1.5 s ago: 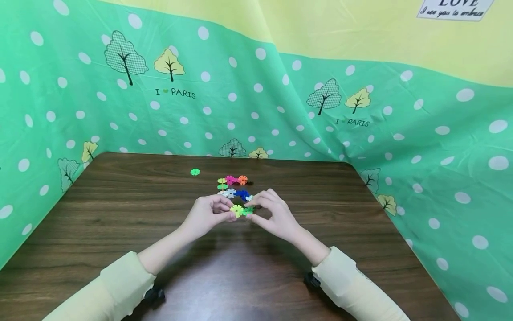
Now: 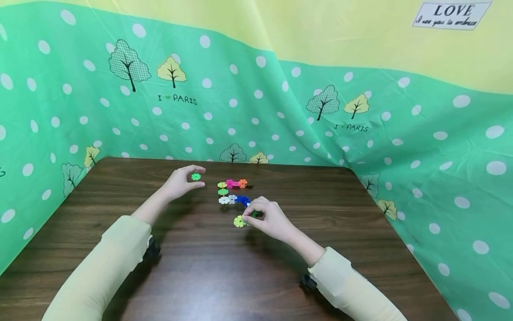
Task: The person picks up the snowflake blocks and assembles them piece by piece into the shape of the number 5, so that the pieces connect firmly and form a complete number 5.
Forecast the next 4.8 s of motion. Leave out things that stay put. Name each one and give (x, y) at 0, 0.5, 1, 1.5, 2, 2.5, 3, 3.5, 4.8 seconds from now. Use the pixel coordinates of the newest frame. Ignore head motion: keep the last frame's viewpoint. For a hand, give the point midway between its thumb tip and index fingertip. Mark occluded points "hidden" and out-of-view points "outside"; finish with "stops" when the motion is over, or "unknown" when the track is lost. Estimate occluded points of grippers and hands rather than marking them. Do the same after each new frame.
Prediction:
green snowflake block: (196, 177) (196, 177) (196, 184) (195, 187) (195, 189) (198, 187) (205, 192) (216, 207) (230, 220)
left hand: (212, 177) (205, 177) (203, 184) (203, 187) (202, 188) (206, 184) (212, 190) (224, 205) (236, 217)

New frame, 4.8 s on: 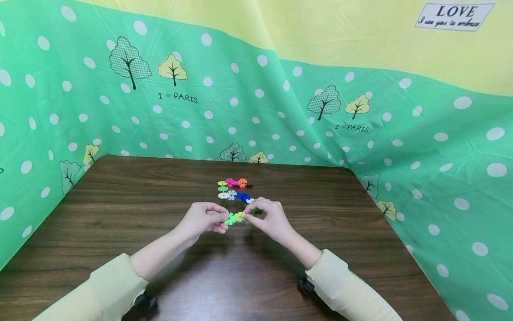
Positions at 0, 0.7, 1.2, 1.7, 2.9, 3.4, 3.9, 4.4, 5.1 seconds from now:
green snowflake block: (230, 219) (230, 221) (226, 217) (230, 220) (233, 220) (230, 229) (228, 243) (229, 249) (237, 246)
multicolored snowflake block assembly: (239, 195) (242, 196) (246, 196) (244, 195) (245, 197) (244, 201) stops
left hand: (236, 217) (237, 218) (232, 216) (237, 216) (239, 216) (236, 226) (233, 243) (234, 249) (236, 246)
right hand: (250, 216) (249, 221) (250, 220) (247, 220) (248, 219) (245, 230) (246, 246) (248, 246) (265, 208)

